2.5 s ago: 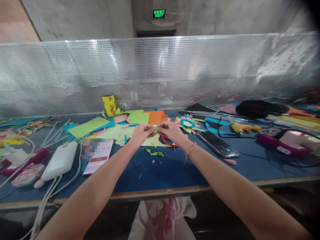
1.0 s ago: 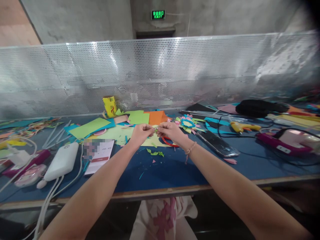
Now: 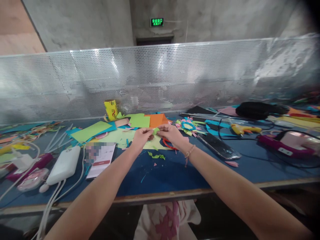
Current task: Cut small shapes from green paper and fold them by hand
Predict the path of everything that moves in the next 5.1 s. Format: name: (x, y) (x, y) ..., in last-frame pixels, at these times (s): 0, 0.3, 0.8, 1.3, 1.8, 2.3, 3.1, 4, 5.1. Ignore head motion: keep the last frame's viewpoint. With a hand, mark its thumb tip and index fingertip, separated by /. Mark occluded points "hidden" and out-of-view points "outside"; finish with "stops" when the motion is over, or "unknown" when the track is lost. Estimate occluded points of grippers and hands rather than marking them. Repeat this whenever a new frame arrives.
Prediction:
left hand: (154, 130)/(154, 132) (155, 134)/(156, 132) (160, 135)/(157, 133) (157, 131)/(155, 130) (155, 132)/(154, 129) (156, 132)/(155, 130) (157, 130)/(155, 131) (156, 131)/(155, 132) (153, 128)/(155, 128)

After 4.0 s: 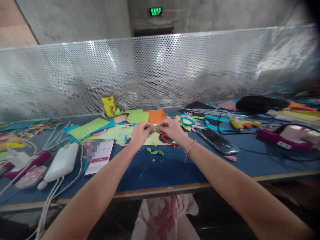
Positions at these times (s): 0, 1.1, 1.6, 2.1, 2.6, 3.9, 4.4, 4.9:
right hand: (154, 128)/(157, 129) (156, 126)/(157, 124) (159, 123)/(161, 124) (156, 125)/(157, 124) (157, 124)/(157, 126) (158, 124)/(159, 123) (157, 125)/(158, 126) (156, 127)/(156, 128)

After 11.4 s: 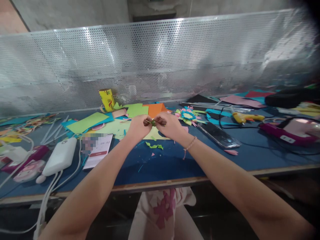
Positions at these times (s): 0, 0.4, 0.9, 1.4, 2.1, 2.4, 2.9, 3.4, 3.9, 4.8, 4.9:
small green paper piece: (154, 123) (153, 120) (154, 119) (154, 120) (153, 119) (153, 118) (153, 118) (154, 116) stops
left hand: (150, 124)/(153, 123) (151, 123)/(154, 121) (150, 122)/(153, 122) (149, 122)/(154, 121) (150, 120)/(154, 121) (152, 119)/(154, 118) (153, 114)/(152, 116) (153, 115)/(151, 114) (154, 117)/(152, 115) stops
right hand: (157, 124)/(155, 123) (157, 122)/(155, 120) (158, 121)/(154, 119) (159, 121)/(155, 121) (157, 121)/(154, 123) (157, 118)/(153, 120) (157, 122)/(151, 121) (160, 115)/(157, 113) (155, 118)/(155, 117) stops

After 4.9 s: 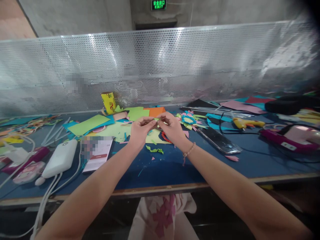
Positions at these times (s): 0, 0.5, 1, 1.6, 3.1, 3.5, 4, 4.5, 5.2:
right hand: (158, 122)/(157, 120) (160, 121)/(159, 121) (158, 123)/(158, 121) (158, 125)/(156, 122) (159, 124)/(156, 126) (158, 124)/(156, 126) (158, 122)/(155, 125) (159, 123)/(155, 126) (159, 122)/(157, 122)

